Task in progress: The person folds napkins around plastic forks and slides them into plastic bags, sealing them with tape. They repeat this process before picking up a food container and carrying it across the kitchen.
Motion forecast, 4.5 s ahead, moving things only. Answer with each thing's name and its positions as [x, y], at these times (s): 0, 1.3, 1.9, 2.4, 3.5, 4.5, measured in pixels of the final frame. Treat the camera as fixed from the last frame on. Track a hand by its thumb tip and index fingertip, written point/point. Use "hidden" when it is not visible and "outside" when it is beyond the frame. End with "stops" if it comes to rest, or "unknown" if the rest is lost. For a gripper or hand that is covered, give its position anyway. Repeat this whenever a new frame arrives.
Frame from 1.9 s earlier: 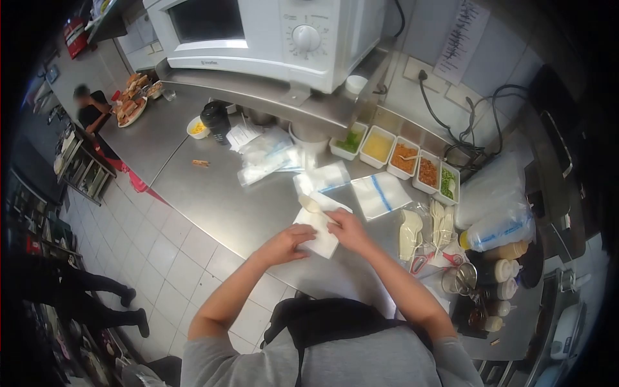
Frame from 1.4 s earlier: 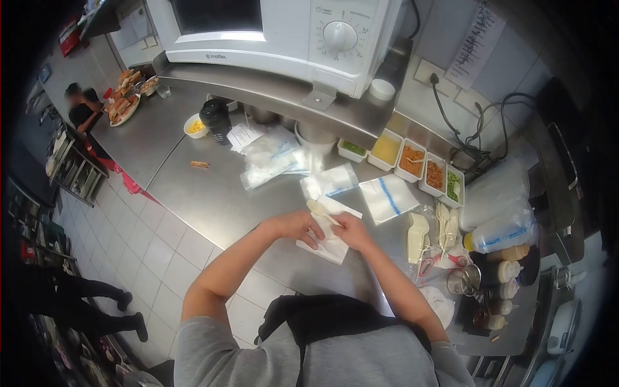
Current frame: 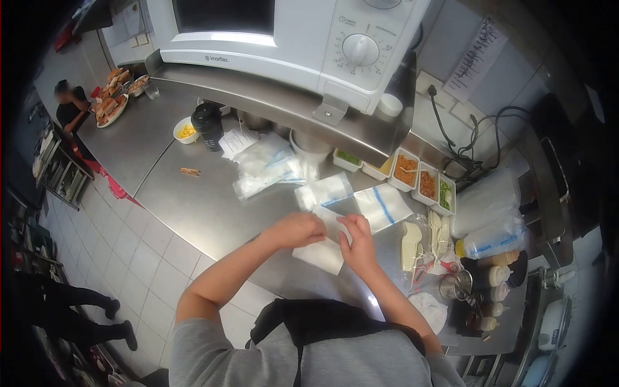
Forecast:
white paper napkin with plastic cutlery: [330, 224] [326, 227] [326, 225] [328, 227] [465, 321] [438, 300]
left hand: [322, 240]/[320, 237] [319, 235]/[315, 230] [317, 232]/[315, 231] [319, 227]/[322, 227] [420, 326]/[425, 323] [355, 224]/[358, 202]
right hand: [343, 235]/[340, 219] [334, 238]/[335, 230] [335, 238]/[333, 230] [339, 235]/[341, 231] [461, 335]/[459, 325] [439, 314]/[434, 307]

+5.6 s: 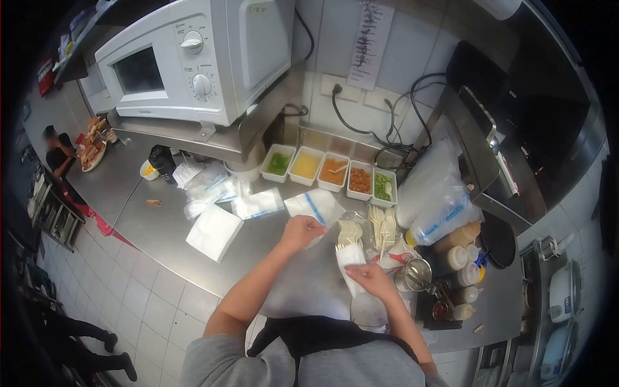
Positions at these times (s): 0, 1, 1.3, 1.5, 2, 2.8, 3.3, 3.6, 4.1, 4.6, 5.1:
white paper napkin with plastic cutlery: [353, 266] [357, 256] [398, 277] [400, 287] [346, 278] [358, 272] [324, 281] [315, 280] [302, 260] [291, 286] [292, 285]
clear plastic bag with blue stripe: [315, 210] [324, 250] [345, 255] [351, 269] [307, 233] [292, 241] [277, 254] [294, 254] [319, 265] [294, 279] [299, 277]
left hand: [325, 230]/[316, 227] [315, 221]/[320, 213] [322, 221]/[319, 213] [321, 238]/[330, 249] [290, 240]/[276, 241] [316, 266]/[318, 263] [299, 273]/[301, 268] [311, 279]/[318, 260] [344, 289]/[357, 266] [267, 254]/[273, 258] [267, 253]/[273, 257]
right hand: [348, 274]/[347, 270] [358, 256]/[357, 257] [402, 286]/[398, 286] [404, 296]/[399, 295] [343, 288]/[343, 282] [359, 283]/[359, 272] [323, 289]/[321, 272] [313, 283]/[305, 266] [341, 268]/[325, 250] [300, 296]/[292, 278] [303, 290]/[304, 276]

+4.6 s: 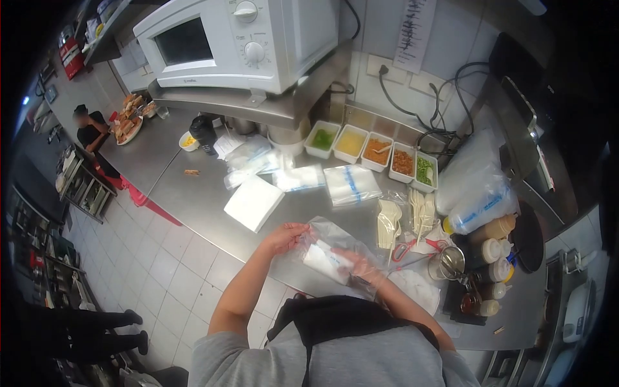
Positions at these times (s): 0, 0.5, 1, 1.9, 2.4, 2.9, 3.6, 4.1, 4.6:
white paper napkin with plastic cutlery: [327, 261] [328, 260] [333, 259] [319, 256] [323, 256] [316, 266] [314, 265] [306, 267] [307, 255]
clear plastic bag with blue stripe: [331, 254] [335, 252] [338, 252] [330, 250] [333, 254] [330, 257] [324, 251] [318, 255] [318, 223]
left hand: [307, 227]/[313, 231] [307, 226]/[313, 230] [306, 226]/[311, 230] [297, 221]/[305, 224] [332, 250]/[333, 228] [324, 254]/[312, 232] [307, 235]/[299, 216] [314, 241]/[312, 231] [289, 224]/[286, 220]
right hand: [335, 272]/[329, 253] [339, 266]/[341, 253] [347, 259]/[346, 249] [340, 263]/[329, 254] [340, 250]/[333, 241] [354, 244]/[368, 221] [330, 245]/[346, 219] [332, 243]/[325, 216] [353, 225]/[355, 223]

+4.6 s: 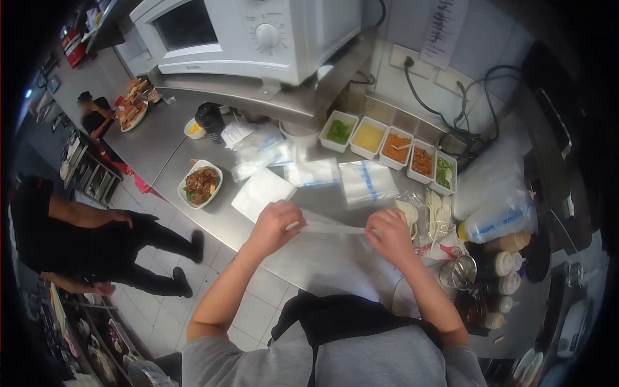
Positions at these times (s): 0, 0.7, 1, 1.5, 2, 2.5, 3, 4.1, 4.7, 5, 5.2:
white paper napkin with plastic cutlery: [318, 256] [319, 238] [320, 239] [316, 238] [317, 235] [321, 262] [371, 264] [368, 268] [365, 268] [366, 267] [369, 272]
clear plastic bag with blue stripe: [334, 228] [330, 239] [331, 239] [333, 238] [337, 234] [336, 254] [372, 250] [371, 252] [366, 265] [367, 265] [370, 269]
left hand: [302, 228]/[299, 224] [296, 237]/[297, 238] [297, 226]/[294, 232] [334, 245]/[341, 230] [341, 243]/[342, 218] [330, 251]/[341, 252] [350, 256]/[369, 231] [361, 237]/[362, 241] [355, 239]/[360, 241] [355, 241]/[362, 246] [361, 247]/[372, 249]
right hand: [371, 232]/[373, 230] [366, 233]/[368, 236] [369, 233]/[371, 234] [369, 232]/[371, 230] [344, 247]/[354, 223] [368, 226]/[367, 222] [369, 249]/[363, 241] [378, 244]/[378, 246] [382, 246]/[377, 246] [381, 252]/[378, 250] [379, 255]/[377, 249]

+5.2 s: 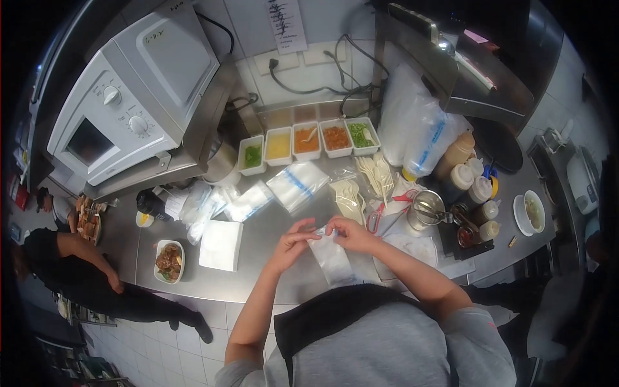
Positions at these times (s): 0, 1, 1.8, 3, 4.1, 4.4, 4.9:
white paper napkin with plastic cutlery: [332, 258] [380, 241] [362, 210] [378, 172] [267, 169] [279, 172] [277, 230]
clear plastic bag with blue stripe: [331, 256] [380, 241] [362, 210] [375, 173] [266, 169] [279, 174] [277, 230]
left hand: [310, 242]/[318, 238] [372, 247]/[375, 232] [362, 223]/[354, 204] [366, 199]/[360, 178] [247, 203]/[238, 190] [246, 210]/[218, 190] [259, 221]/[253, 219]
right hand: [335, 239]/[329, 235] [478, 216]/[481, 203] [496, 208]/[494, 209] [492, 221]/[499, 182] [263, 184]/[285, 168] [277, 190]/[283, 196] [276, 219]/[281, 215]

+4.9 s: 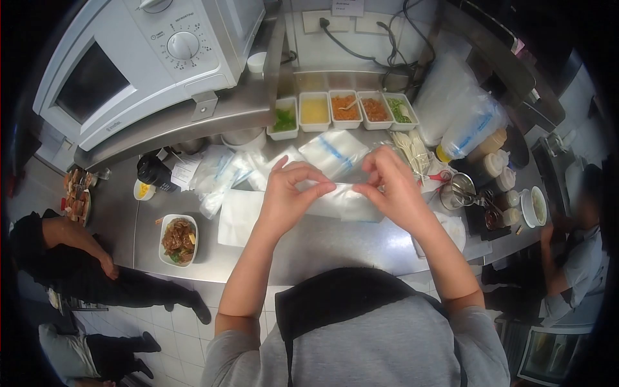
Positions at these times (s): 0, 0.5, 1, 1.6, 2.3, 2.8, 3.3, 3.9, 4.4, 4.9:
white paper napkin with plastic cutlery: [342, 201] [339, 198] [239, 173] [238, 164] hidden hidden hidden hidden hidden hidden
clear plastic bag with blue stripe: [342, 201] [339, 198] [240, 172] [238, 164] hidden hidden hidden hidden hidden hidden
square white bowl of meat and vegetables: [179, 240] [179, 240] [179, 240] [179, 240] hidden hidden [266, 244] [442, 252] [495, 283] [519, 236]
left hand: [332, 190]/[323, 187] [327, 190]/[320, 188] [219, 182]/[221, 182] [210, 221]/[211, 214] unknown
right hand: [359, 189]/[368, 183] [351, 196]/[349, 187] [370, 211]/[372, 207] [369, 237]/[372, 236] unknown

